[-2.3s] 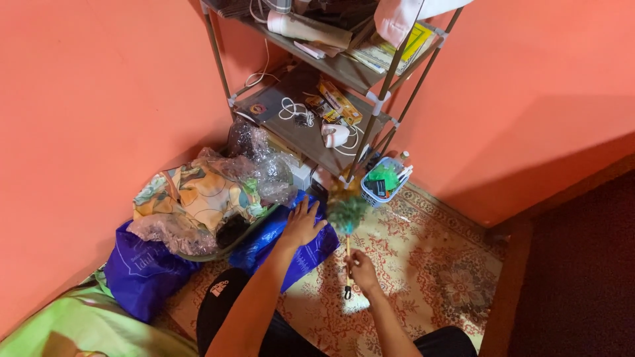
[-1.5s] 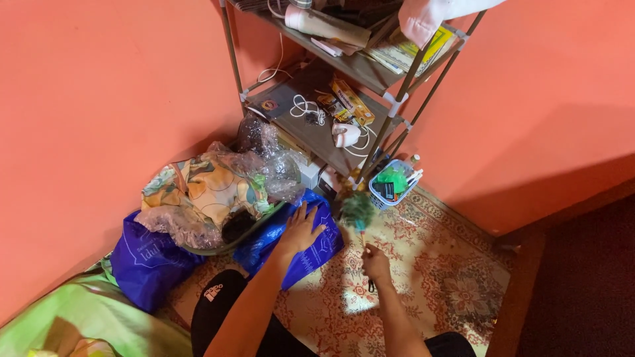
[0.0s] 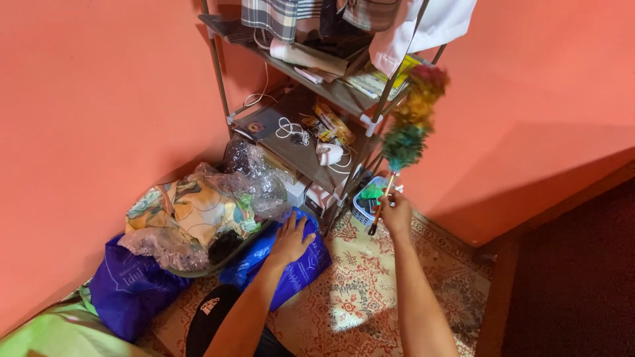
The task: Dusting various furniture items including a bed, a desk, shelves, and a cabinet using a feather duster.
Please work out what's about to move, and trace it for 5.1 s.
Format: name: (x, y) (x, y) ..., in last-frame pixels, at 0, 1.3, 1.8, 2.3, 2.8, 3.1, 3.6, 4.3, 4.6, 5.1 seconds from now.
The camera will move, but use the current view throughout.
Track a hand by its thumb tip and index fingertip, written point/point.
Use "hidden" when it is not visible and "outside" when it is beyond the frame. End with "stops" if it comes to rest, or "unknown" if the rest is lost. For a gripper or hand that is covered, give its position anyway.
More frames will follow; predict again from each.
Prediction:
multicolored feather duster: (409, 134) (409, 141) (370, 197) (371, 208) (366, 196) (372, 200) (368, 196) (355, 193) (379, 191) (356, 193)
left hand: (314, 235)/(305, 218) (333, 215)/(319, 194) (324, 225)/(311, 205) stops
right hand: (383, 195)/(384, 189) (395, 189)/(397, 187) (355, 244)/(355, 241) (347, 254)/(350, 251) (346, 248)/(347, 245) (348, 244)/(348, 242) (351, 248)/(352, 246) (373, 252)/(368, 230) (380, 252)/(380, 227) (377, 251)/(373, 227)

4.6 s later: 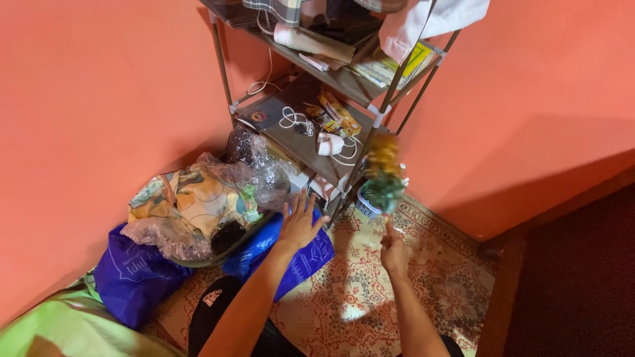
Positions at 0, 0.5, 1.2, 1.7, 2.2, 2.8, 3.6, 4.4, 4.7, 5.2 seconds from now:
multicolored feather duster: (384, 183) (361, 185) (392, 164) (382, 176) (426, 139) outside outside (498, 102) (398, 161) (213, 148)
left hand: (329, 217)/(314, 195) (329, 216)/(313, 195) (319, 218)/(305, 198) (329, 216)/(315, 197) (365, 191)/(346, 164) (523, 104)/(466, 59) outside/(564, 17) (582, 47)/(446, 15) (450, 152)/(305, 86) outside
right hand: (385, 245)/(385, 220) (382, 244)/(378, 220) (391, 218)/(398, 201) (372, 219)/(378, 206) (425, 205)/(428, 193) outside outside (621, 236)/(561, 200) (554, 284)/(497, 246) (381, 302)/(334, 250)

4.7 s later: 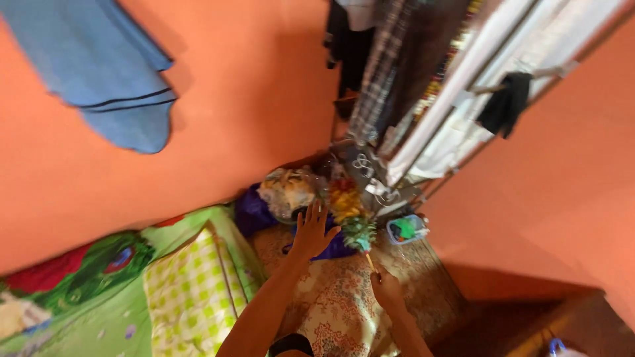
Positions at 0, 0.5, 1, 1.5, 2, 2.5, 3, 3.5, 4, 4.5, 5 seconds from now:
multicolored feather duster: (354, 223) (307, 204) (244, 192) (220, 181) (230, 171) (240, 178) (270, 194) (278, 212) (268, 218) (262, 231) (281, 207)
left hand: (340, 228)/(327, 203) (272, 219)/(255, 197) (205, 219)/(188, 204) (184, 223)/(162, 216) (197, 208)/(176, 203) (227, 208)/(210, 198) (256, 226)/(242, 218) (265, 235)/(252, 225) (258, 236)/(244, 228) (256, 236)/(242, 228) (267, 236)/(254, 226)
right hand: (373, 272)/(373, 261) (325, 250)/(324, 237) (266, 233)/(266, 219) (252, 213)/(251, 204) (261, 204)/(258, 195) (265, 207)/(259, 197) (287, 219)/(281, 208) (299, 237)/(291, 227) (294, 237)/(284, 229) (290, 243)/(279, 237) (311, 229)/(301, 224)

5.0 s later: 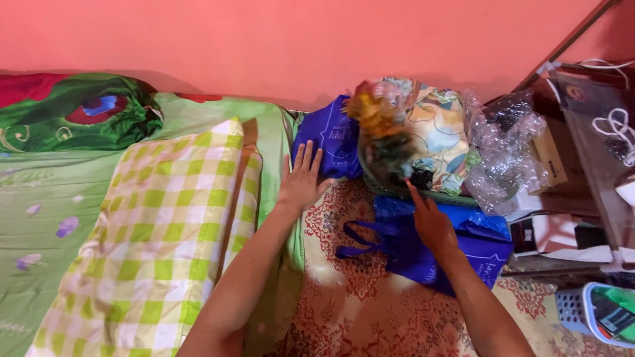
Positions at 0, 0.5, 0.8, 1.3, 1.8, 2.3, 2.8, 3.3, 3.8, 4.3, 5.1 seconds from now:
multicolored feather duster: (385, 142) (406, 155) (431, 168) (517, 131) (535, 172) (559, 156) (542, 171) (621, 118) (608, 136) (624, 141) (617, 149)
left hand: (336, 181)/(319, 151) (355, 204)/(344, 166) (377, 223)/(364, 184) (379, 213)/(371, 175) (390, 216)/(381, 179) (398, 220)/(387, 181) (455, 214)/(444, 177) (483, 203)/(473, 165) (492, 200)/(484, 161) (496, 198)/(484, 158) (473, 162)/(492, 121)
right hand: (424, 213)/(410, 192) (438, 218)/(431, 192) (458, 240)/(454, 206) (511, 225)/(516, 194) (531, 242)/(537, 214) (548, 236)/(558, 211) (539, 239)/(544, 215) (590, 202)/(603, 174) (581, 209)/(588, 183) (591, 216)/(608, 182) (573, 221)/(585, 195)

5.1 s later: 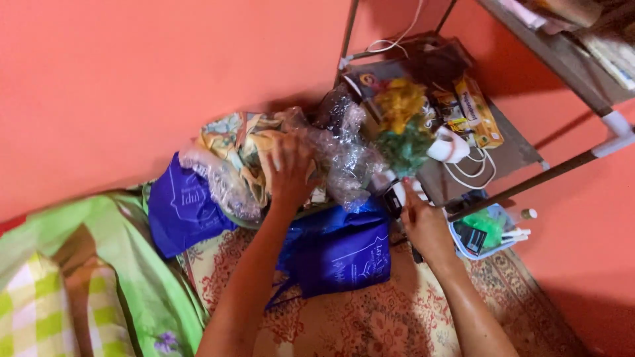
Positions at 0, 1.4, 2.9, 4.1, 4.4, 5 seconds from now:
multicolored feather duster: (404, 139) (388, 140) (344, 109) (366, 218) (370, 225) (392, 265)
left hand: (318, 182)/(313, 144) (296, 187)/(297, 157) (303, 169)/(302, 150) (338, 213)/(337, 183) (334, 218)/(335, 189) (362, 230)/(362, 201)
right hand: (402, 211)/(401, 184) (385, 216)/(385, 192) (348, 187)/(348, 164) (358, 279)/(362, 252) (364, 285)/(366, 262) (429, 342)/(423, 324)

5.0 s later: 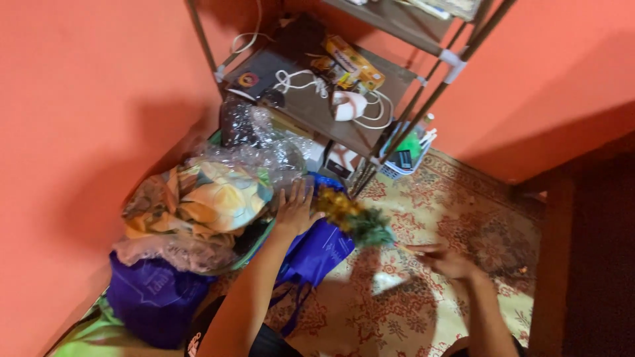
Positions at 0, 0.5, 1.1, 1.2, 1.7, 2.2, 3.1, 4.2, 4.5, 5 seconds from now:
multicolored feather duster: (362, 222) (417, 208) (403, 200) (424, 203) (447, 187) (468, 172) (580, 229) (583, 232) (587, 205) (626, 186)
left hand: (325, 212)/(311, 188) (359, 227)/(349, 200) (395, 243)/(385, 215) (398, 237)/(391, 208) (426, 223)/(410, 195) (432, 205)/(418, 179) (487, 243)/(487, 212) (486, 245)/(487, 217) (492, 250)/(491, 222) (491, 244)/(488, 216)
right hand: (417, 259)/(406, 248) (430, 259)/(426, 239) (420, 250)/(416, 236) (432, 246)/(430, 235) (445, 232)/(444, 219) (462, 224)/(465, 209) (565, 284)/(571, 270) (562, 291)/(571, 264) (565, 245)/(577, 233) (613, 234)/(624, 222)

